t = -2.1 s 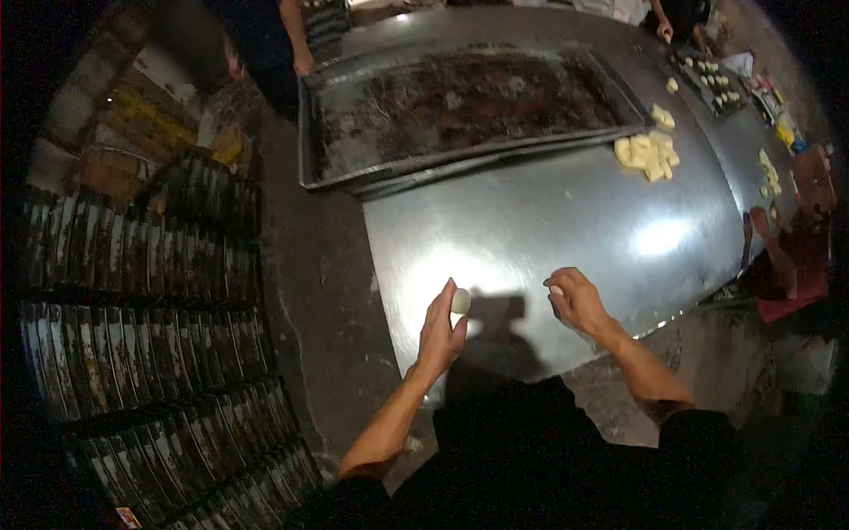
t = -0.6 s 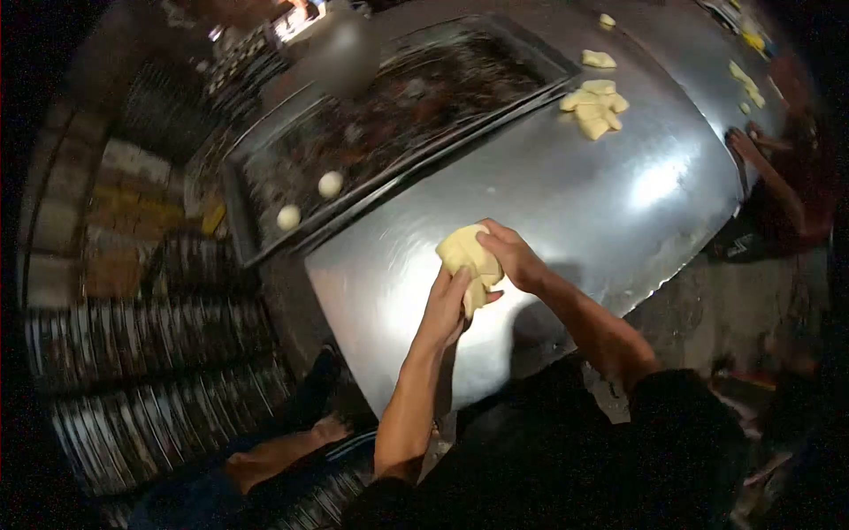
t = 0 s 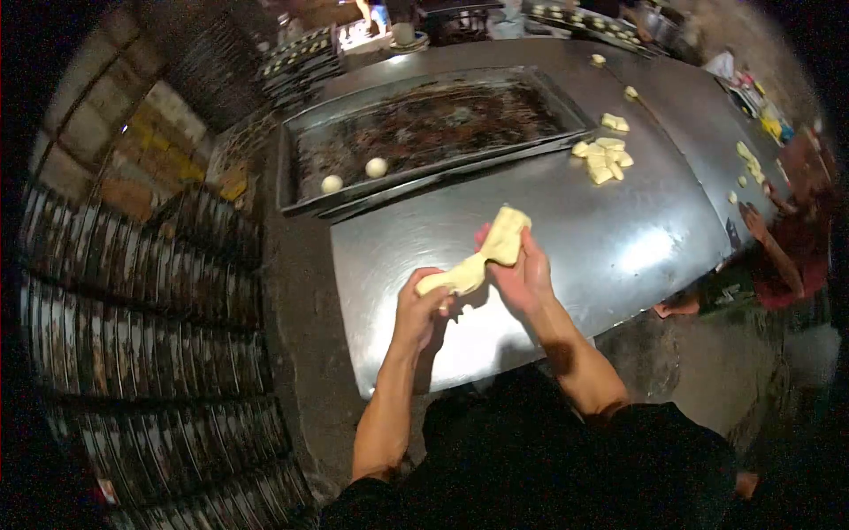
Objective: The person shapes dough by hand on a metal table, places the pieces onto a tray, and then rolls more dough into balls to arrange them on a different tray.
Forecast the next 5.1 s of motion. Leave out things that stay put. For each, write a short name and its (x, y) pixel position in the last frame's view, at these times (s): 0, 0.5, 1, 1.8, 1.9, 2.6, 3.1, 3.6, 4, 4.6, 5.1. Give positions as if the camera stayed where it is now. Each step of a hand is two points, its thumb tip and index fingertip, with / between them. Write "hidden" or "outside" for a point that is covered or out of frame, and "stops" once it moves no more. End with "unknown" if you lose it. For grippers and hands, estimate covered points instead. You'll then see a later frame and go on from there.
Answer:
left hand: (449, 287)/(445, 271) (503, 236)/(506, 229) (575, 251)/(559, 226) (402, 320)/(401, 312) (418, 297)/(416, 287) (413, 315)/(410, 304) (437, 281)/(433, 272) (413, 311)/(413, 304) (396, 298)/(397, 290) (406, 279)/(404, 273) (401, 302)/(400, 278)
right hand: (522, 227)/(494, 223) (665, 226)/(652, 216) (569, 255)/(569, 234) (494, 328)/(501, 321) (469, 312)/(478, 307) (507, 306)/(501, 298) (469, 265)/(470, 264) (491, 301)/(494, 295) (506, 297)/(510, 292) (490, 280)/(489, 274) (498, 307)/(496, 287)

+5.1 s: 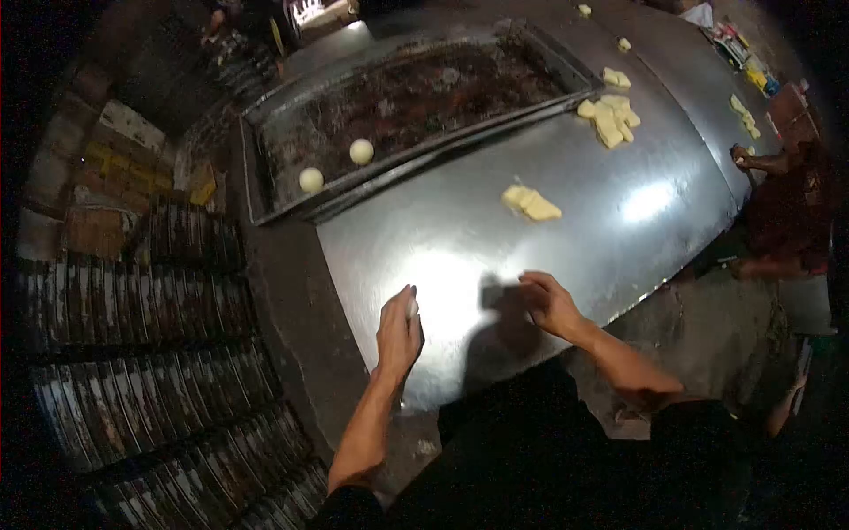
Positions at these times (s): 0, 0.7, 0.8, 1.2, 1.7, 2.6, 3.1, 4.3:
pale dough ball: (361, 151) (361, 151) (361, 151) (361, 151) (361, 151) (361, 151) (361, 151) (400, 275)
pale dough ball: hidden (414, 123) (414, 123) (414, 123) (414, 123) (414, 123) (414, 123) (469, 313)
pale dough piece: (519, 199) (519, 199) (516, 195) (460, 306) (468, 326) (438, 309) (422, 299) (422, 299)
pale dough piece: (543, 209) (543, 209) (536, 206) (553, 302) (529, 318) (520, 266) (514, 238) (518, 232)
left hand: (416, 310)/(411, 283) (478, 147)/(471, 137) (513, 188)/(507, 178) (445, 293)/(441, 286) (461, 317)/(452, 309) (439, 317)/(438, 312) (410, 247)/(405, 232) (409, 263)/(401, 271)
right hand: (524, 299)/(521, 279) (519, 117)/(515, 104) (539, 189)/(544, 180) (557, 289)/(563, 280) (536, 293)/(537, 288) (510, 290)/(512, 282) (511, 226)/(504, 213) (461, 334)/(457, 323)

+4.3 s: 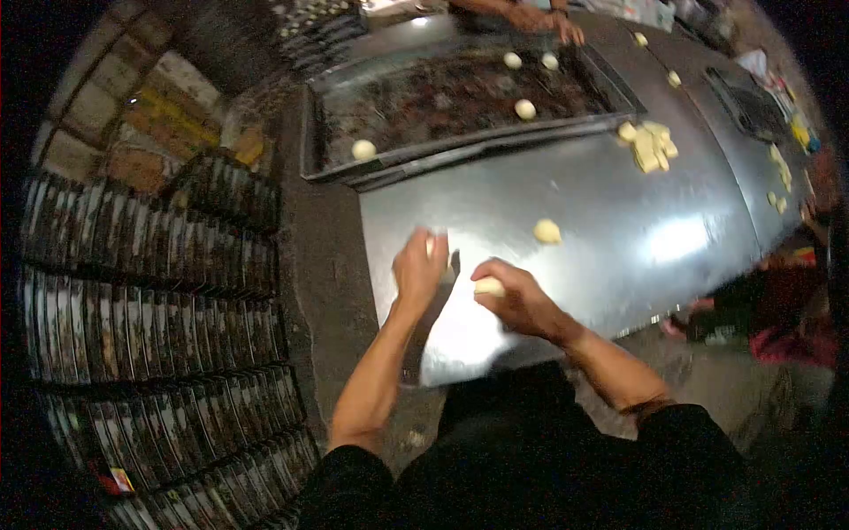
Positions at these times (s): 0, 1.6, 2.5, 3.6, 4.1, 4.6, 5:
pale dough ball: (431, 246) hidden (412, 130) stops
pale dough ball: (488, 288) hidden (475, 118) stops
left hand: (442, 236)/(433, 243) (451, 345)/(445, 318) (364, 136)/(362, 136) (473, 333)/(469, 328) (440, 320)/(437, 312) (461, 326)/(453, 322) (473, 343)/(471, 322)
right hand: (477, 305)/(476, 294) (532, 319)/(534, 297) (515, 98)/(513, 92) (549, 303)/(554, 297) (576, 296)/(579, 299) (568, 287)/(573, 287) (561, 303)/(562, 301)

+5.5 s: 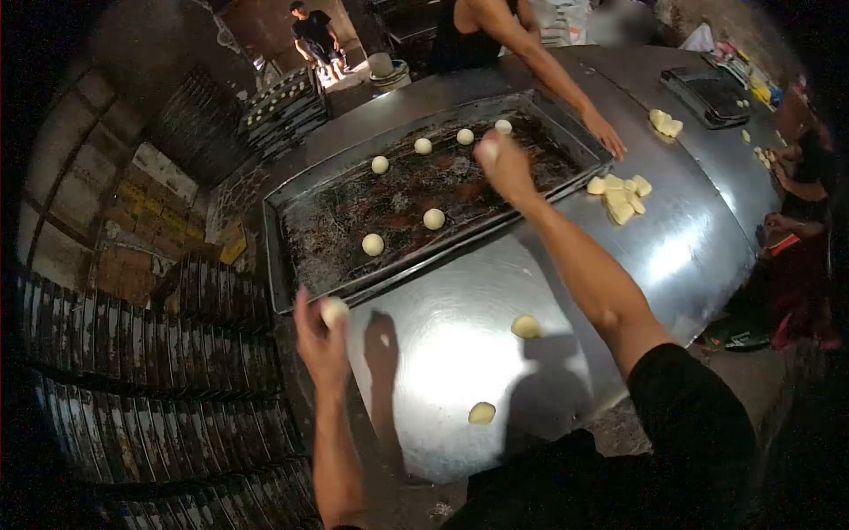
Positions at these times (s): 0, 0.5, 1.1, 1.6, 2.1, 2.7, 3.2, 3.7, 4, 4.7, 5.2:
pale dough ball: (333, 311) (326, 257) (326, 257) (326, 257) (326, 257) (326, 257) (326, 257) (326, 257) (326, 257) (324, 258) (315, 276)
pale dough ball: (490, 150) (485, 196) stops
pale dough piece: (482, 413) (482, 413) hidden hidden hidden hidden hidden (477, 272) (527, 180) stops
pale dough piece: (525, 326) (525, 326) hidden hidden hidden hidden hidden (580, 223) (560, 164) stops
left hand: (341, 315)/(305, 289) (411, 311)/(394, 288) (461, 370)/(450, 365) (477, 343)/(473, 336) (448, 393)/(447, 388) (436, 390)/(435, 383) (409, 382)/(402, 376) (486, 271)/(467, 246) (531, 174)/(523, 153) (326, 261)/(319, 249) (355, 329)/(349, 319)
right hand: (486, 163)/(490, 154) (523, 305)/(519, 294) (597, 316)/(599, 313) (558, 310)/(556, 304) (578, 349)/(581, 340) (539, 339)/(543, 338) (573, 343)/(577, 341) (586, 225)/(583, 214) (566, 160)/(566, 151) (357, 249)/(352, 241) (575, 215)/(580, 213)

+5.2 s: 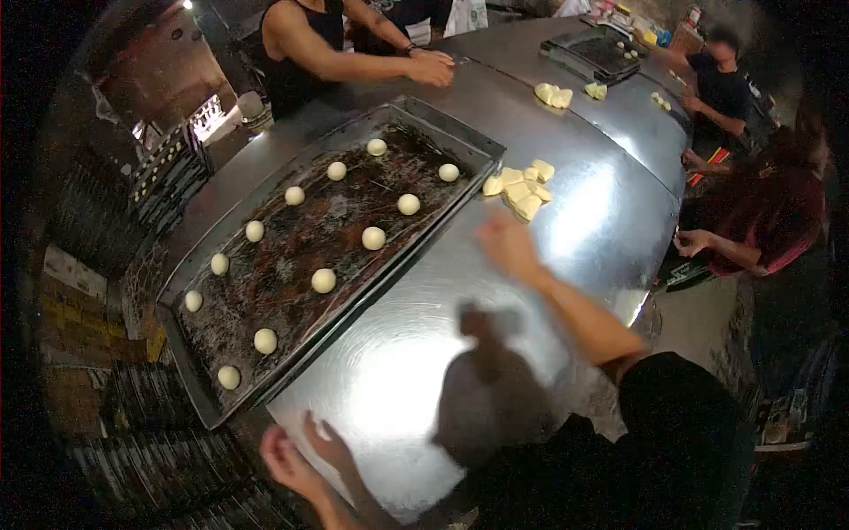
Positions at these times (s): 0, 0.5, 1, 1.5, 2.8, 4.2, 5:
pale dough piece: hidden (524, 198) (432, 475) (363, 466) hidden hidden (365, 454)
pale dough piece: (528, 207) (585, 231) (539, 409) hidden hidden hidden (467, 374)
left hand: (285, 433)/(276, 423) (531, 205)/(515, 208) (412, 460)/(403, 455) (386, 437)/(381, 432) (368, 453)/(361, 444) (363, 457)/(359, 453) (376, 454)/(347, 437)
right hand: (478, 232)/(483, 227) (582, 233)/(584, 238) (536, 395)/(529, 389) (477, 379)/(473, 375) (503, 357)/(511, 354) (511, 371)/(512, 368) (458, 376)/(453, 364)

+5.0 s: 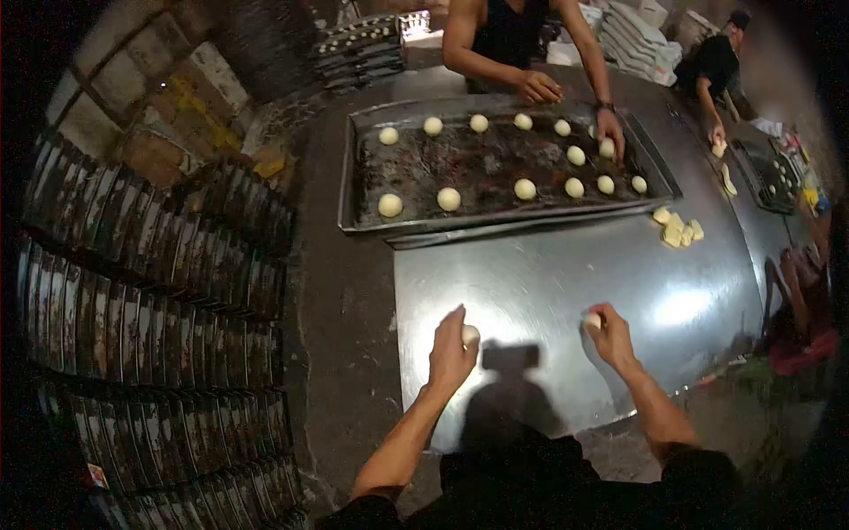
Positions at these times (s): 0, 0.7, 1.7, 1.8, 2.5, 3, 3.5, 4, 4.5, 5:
pale dough piece: (470, 335) (418, 172) (409, 174) stops
pale dough piece: (592, 321) (448, 159) stops
pale dough piece: hidden hidden (574, 352) (603, 324) (600, 294) stops
clump of cut dough: (673, 233) (673, 233) (528, 355) (490, 355) hidden hidden hidden hidden hidden hidden
left hand: (477, 341)/(468, 311) (406, 174)/(396, 165) (557, 340)/(556, 319) (520, 332)/(518, 320) (474, 379)/(468, 372) (461, 372)/(465, 364) (471, 323)/(467, 313) (482, 344)/(482, 332) (450, 370)/(451, 360) (472, 318)/(467, 306)
right hand: (586, 317)/(587, 307) (509, 225)/(506, 210) (587, 330)/(581, 319) (624, 306)/(616, 304) (561, 392)/(558, 386) (583, 387)/(583, 377) (566, 330)/(571, 325) (553, 348)/(558, 341) (587, 376)/(592, 375) (584, 323)/(587, 321)

